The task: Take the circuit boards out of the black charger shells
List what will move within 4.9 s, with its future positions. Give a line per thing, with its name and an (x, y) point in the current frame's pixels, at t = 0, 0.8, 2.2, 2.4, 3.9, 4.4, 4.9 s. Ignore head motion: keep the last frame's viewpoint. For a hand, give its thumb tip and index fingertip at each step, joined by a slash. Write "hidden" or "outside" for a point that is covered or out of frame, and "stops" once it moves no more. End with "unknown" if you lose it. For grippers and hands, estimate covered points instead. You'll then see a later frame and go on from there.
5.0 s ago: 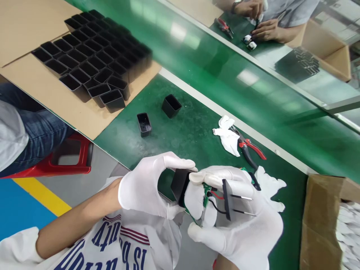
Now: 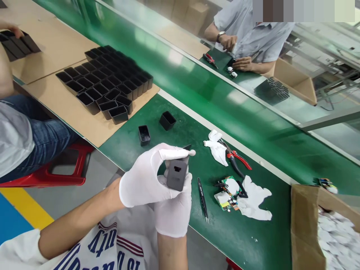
black charger shell: (177, 175) (177, 193) (217, 169) (218, 168) (228, 159) (221, 153) (215, 142)
circuit board with round-pin plug cap: hidden (216, 204) (292, 250) (274, 219) hidden hidden hidden
green circuit board with flat-pin plug cap: (232, 185) (232, 185) (232, 185) (232, 185) hidden (237, 175) (227, 175)
left hand: (183, 179)/(191, 156) (186, 225)/(183, 178) (214, 178)/(221, 161) (215, 177)/(224, 160) (236, 169)/(236, 154) (228, 160)/(219, 147) (218, 150)/(213, 135)
right hand: (185, 169)/(176, 162) (195, 215)/(195, 182) (262, 221)/(261, 225) (240, 197)/(246, 203) unknown

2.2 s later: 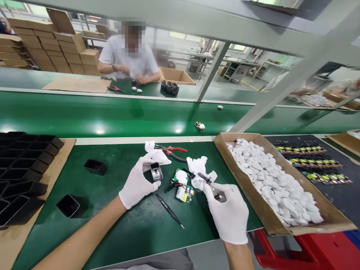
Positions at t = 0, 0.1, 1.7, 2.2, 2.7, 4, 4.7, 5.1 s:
black charger shell: (156, 173) (156, 171) (153, 162) (150, 159) (141, 153) (104, 218) (99, 218) (101, 225)
circuit board with round-pin plug cap: (217, 194) (197, 183) hidden hidden hidden (193, 192) stops
green circuit board with flat-pin plug cap: (181, 177) (181, 177) hidden (175, 163) (166, 170) (131, 189) (130, 193) (124, 211)
left hand: (159, 182)/(155, 164) (159, 180)/(156, 162) (156, 169)/(158, 152) (154, 162)/(148, 154) (146, 158)/(137, 148) (107, 225)/(94, 205) (104, 226)/(93, 204) (105, 233)/(97, 207)
right hand: (205, 183)/(209, 184) (185, 178)/(193, 177) unknown

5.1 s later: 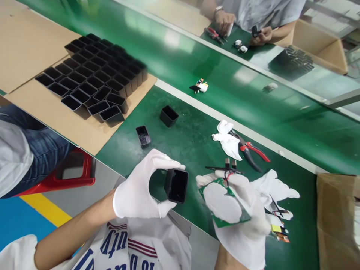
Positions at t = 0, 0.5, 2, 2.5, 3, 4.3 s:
black charger shell: (177, 185) (180, 198) (178, 195) (180, 194) (176, 195) (174, 190)
green circuit board with flat-pin plug cap: (223, 201) hidden (192, 202) hidden hidden (184, 192)
left hand: (173, 191)/(183, 169) (176, 204)/(196, 182) (181, 210)/(191, 179) (174, 201)/(192, 178) (178, 205)/(191, 179) (175, 197)/(186, 174)

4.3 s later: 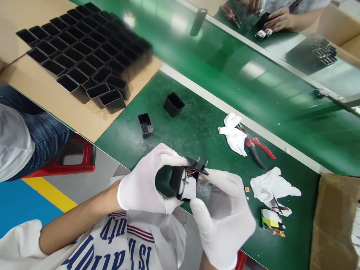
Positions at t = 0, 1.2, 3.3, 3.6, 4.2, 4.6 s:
black charger shell: (178, 182) (92, 126) (87, 130) (99, 146) (185, 177) (200, 173)
green circuit board with flat-pin plug cap: (190, 185) (93, 121) hidden (103, 143) (194, 175) (206, 173)
left hand: (178, 189)/(193, 166) (94, 130)/(80, 119) (94, 139)/(63, 113) (112, 152)/(100, 133) (192, 191)/(191, 175) (208, 186)/(208, 170)
right hand: (188, 190)/(202, 172) (96, 131)/(84, 123) (101, 130)/(106, 125) (99, 162)/(99, 151) (238, 201)/(245, 197) (261, 190)/(257, 186)

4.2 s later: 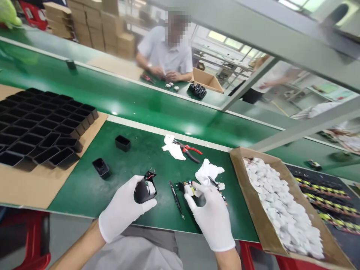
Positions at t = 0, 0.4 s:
black charger shell: (144, 191) (153, 182)
green circuit board with flat-pin plug cap: (150, 186) (157, 181)
left hand: (152, 199)/(148, 187) (161, 189)/(159, 178)
right hand: (186, 190)/(191, 186) (196, 176)/(194, 174)

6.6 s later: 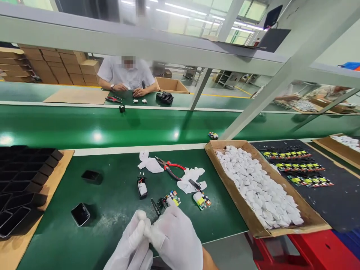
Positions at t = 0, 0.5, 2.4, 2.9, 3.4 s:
left hand: (142, 218)/(144, 215) (114, 198)/(113, 193) unknown
right hand: (148, 222)/(155, 238) (171, 198)/(163, 189) (170, 132)/(174, 129) unknown

